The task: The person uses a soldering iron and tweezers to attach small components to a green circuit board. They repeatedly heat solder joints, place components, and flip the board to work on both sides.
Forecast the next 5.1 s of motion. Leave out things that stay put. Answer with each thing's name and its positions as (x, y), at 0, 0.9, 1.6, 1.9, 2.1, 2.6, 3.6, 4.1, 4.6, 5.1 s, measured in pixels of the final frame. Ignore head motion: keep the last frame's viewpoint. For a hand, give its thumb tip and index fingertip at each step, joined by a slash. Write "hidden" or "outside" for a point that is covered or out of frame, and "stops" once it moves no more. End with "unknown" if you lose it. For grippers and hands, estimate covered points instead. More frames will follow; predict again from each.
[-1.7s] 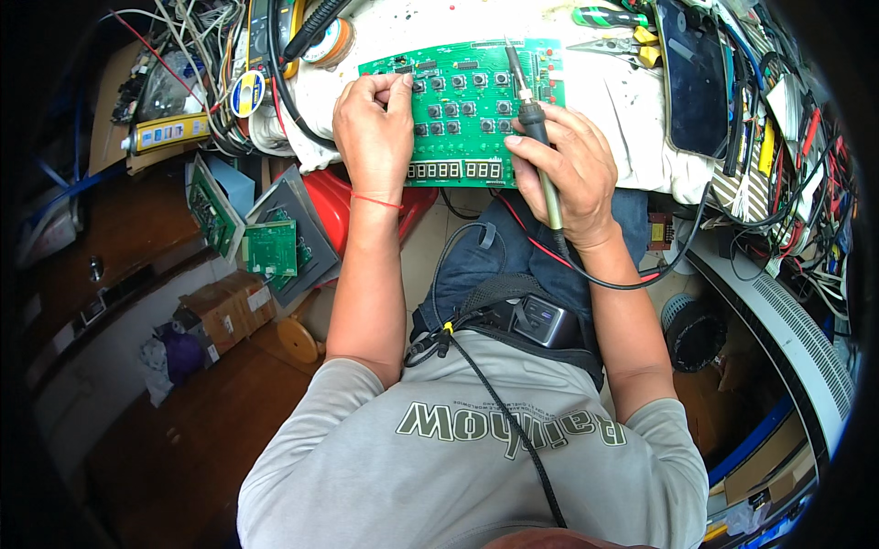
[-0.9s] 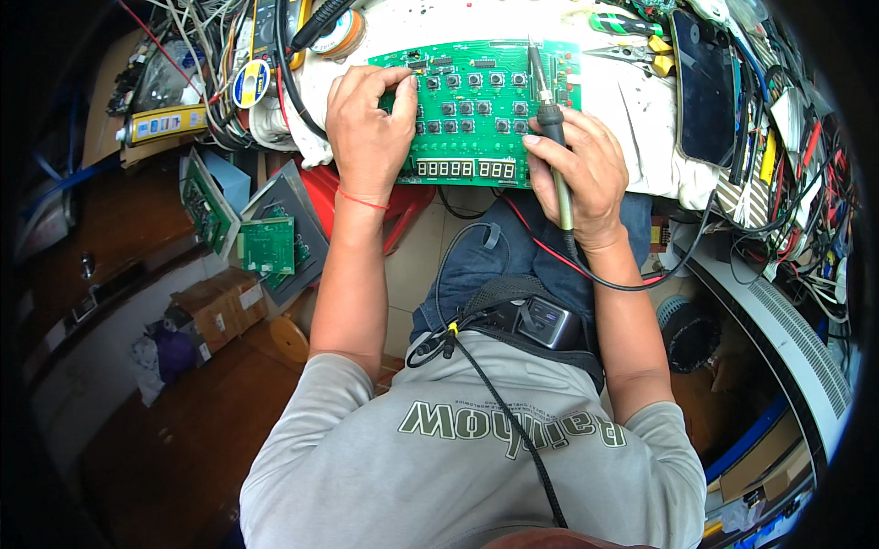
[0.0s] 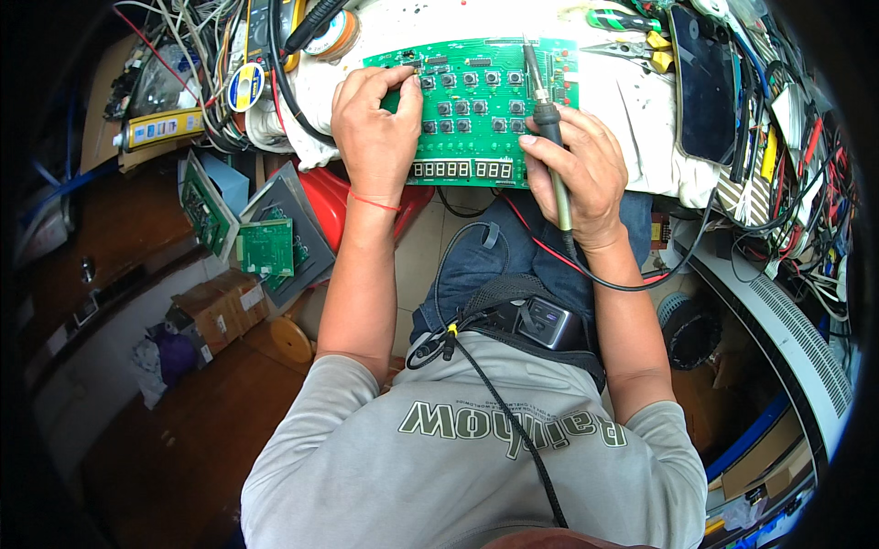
soldering iron: (548, 130) (548, 131) (565, 157) (830, 153) hidden hidden hidden hidden hidden hidden
metal tweezers: (628, 117) (628, 117) hidden hidden hidden hidden (619, 105) (522, 47) (466, 47) (472, 58)
right hand: (536, 154)/(525, 138) (536, 157)/(524, 138) (549, 175)/(551, 140) unknown

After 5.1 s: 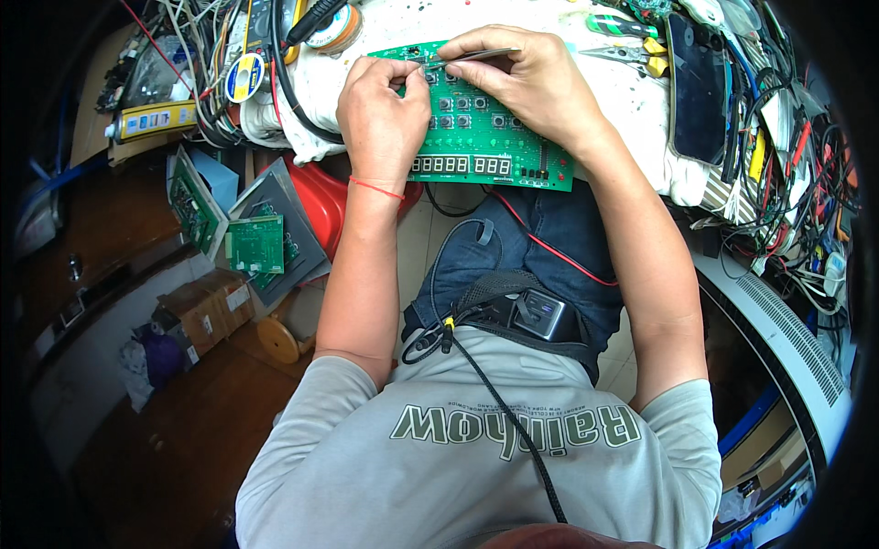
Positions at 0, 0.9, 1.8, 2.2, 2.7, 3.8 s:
metal tweezers: (474, 56) (476, 63) (468, 76) (469, 83) (469, 98) (474, 69)
left hand: (416, 73)/(411, 73) (419, 69)/(410, 69) (416, 73)/(413, 74) (418, 73)/(414, 74) (418, 74)/(415, 71) (406, 64)/(394, 57)
right hand: (457, 71)/(445, 53) (453, 74)/(440, 57) (463, 80)/(441, 68) (471, 88)/(444, 75) (470, 95)/(444, 82) (460, 77)/(445, 66)

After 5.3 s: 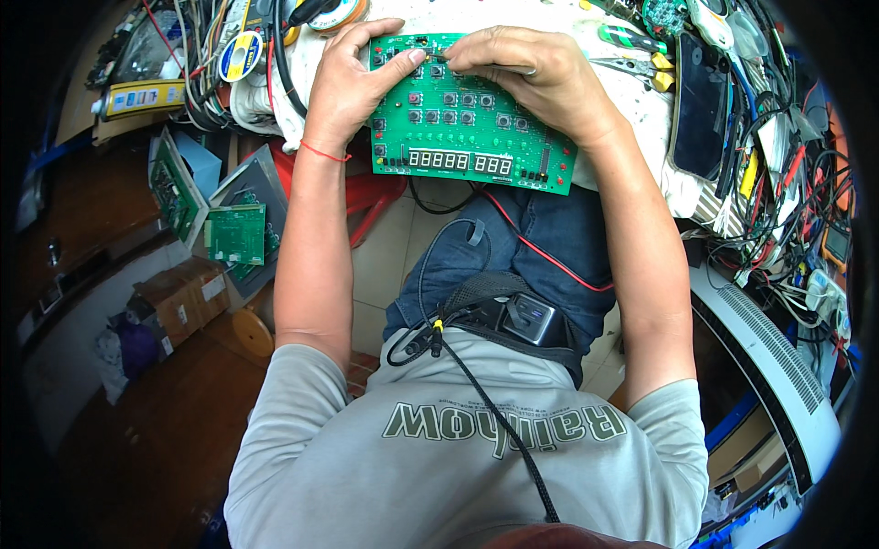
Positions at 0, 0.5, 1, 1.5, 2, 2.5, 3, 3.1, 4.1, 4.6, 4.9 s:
right hand: (475, 72)/(456, 59) (474, 72)/(457, 58) (475, 71)/(456, 58) (473, 71)/(456, 58) (472, 73)/(455, 59) (470, 71)/(453, 57) (469, 68)/(454, 53) (469, 68)/(453, 53) (467, 65)/(451, 53) (473, 58)/(463, 39) (473, 67)/(468, 47)

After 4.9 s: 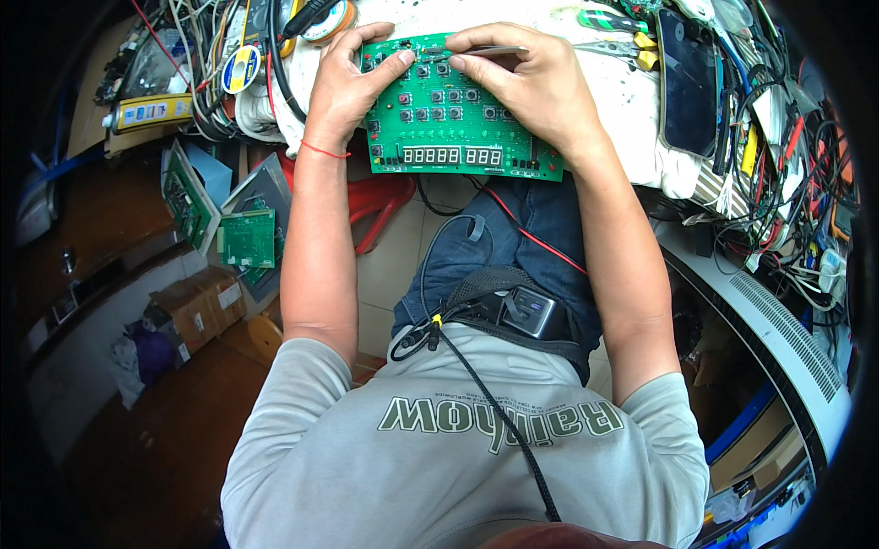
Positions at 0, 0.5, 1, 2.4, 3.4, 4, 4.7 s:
metal tweezers: (478, 52) (470, 57) (516, 63) (486, 81) (476, 88) (514, 73) (538, 65)
left hand: (411, 58)/(390, 31) (411, 57)/(391, 29) (414, 60)/(393, 31) (417, 72)/(401, 38) (415, 75)/(406, 45) (402, 74)/(377, 37) (365, 132)/(339, 112)
right hand: (457, 64)/(451, 45) (453, 65)/(446, 48) (488, 68)/(491, 44) (461, 85)/(461, 62) (452, 88)/(449, 68) (485, 72)/(485, 52) (517, 59)/(516, 39)

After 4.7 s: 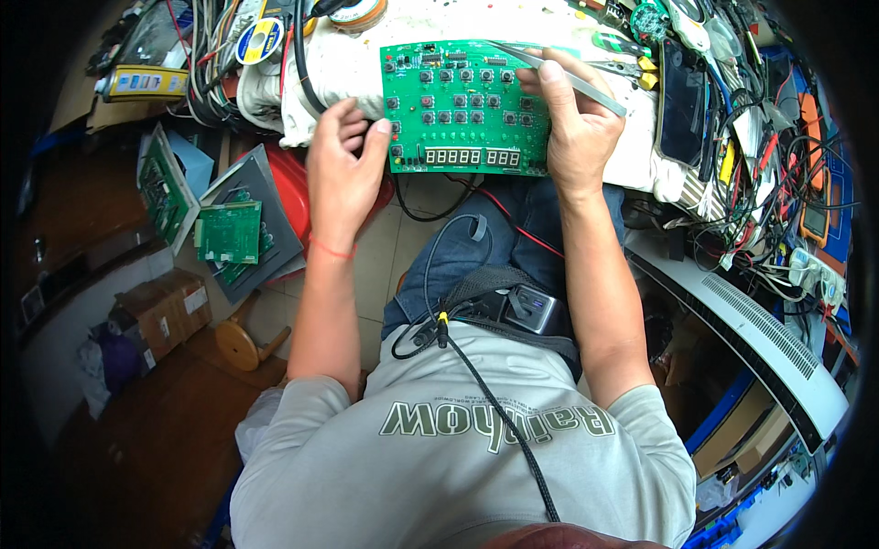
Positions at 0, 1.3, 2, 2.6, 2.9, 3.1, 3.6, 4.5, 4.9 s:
green circuit board with buttons and displays: (478, 107) (482, 179) (472, 179) (469, 176) (471, 176) (472, 175) (467, 166) (468, 113) (463, 117)
metal tweezers: (560, 75) (562, 180) (530, 180) (524, 179) (522, 190) (522, 193) (539, 180) (608, 125) (599, 141)
left hand: (377, 123)/(348, 101) (460, 178)/(471, 134) (442, 177)/(452, 135) (439, 176)/(449, 134) (443, 176)/(451, 138) (445, 176)/(453, 140) (431, 169)/(441, 129) (394, 81)/(401, 60) (389, 81)/(390, 60)
right hand: (545, 68)/(541, 51) (521, 175)/(526, 140) (486, 175)/(487, 143) (482, 174)/(483, 149) (482, 179)/(485, 159) (481, 181)/(485, 161) (492, 172)/(500, 146) (580, 110)/(585, 91) (567, 122)/(571, 102)

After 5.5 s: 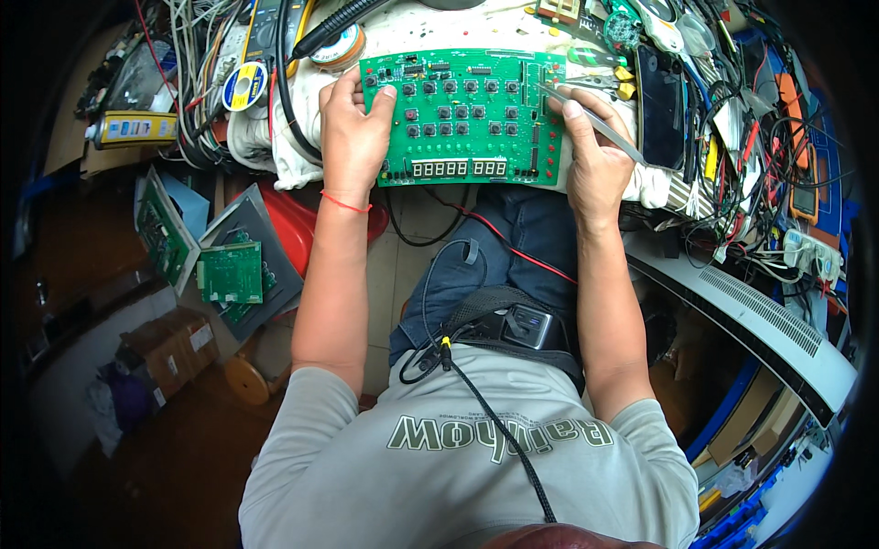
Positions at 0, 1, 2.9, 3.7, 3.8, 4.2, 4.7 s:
metal tweezers: (595, 121) (502, 93) (475, 101) stops
left hand: (390, 87)/(361, 68) (407, 97)/(411, 85) (410, 101)/(422, 85) stops
right hand: (569, 105)/(568, 90) (460, 91)/(465, 77) (449, 97)/(445, 79) stops

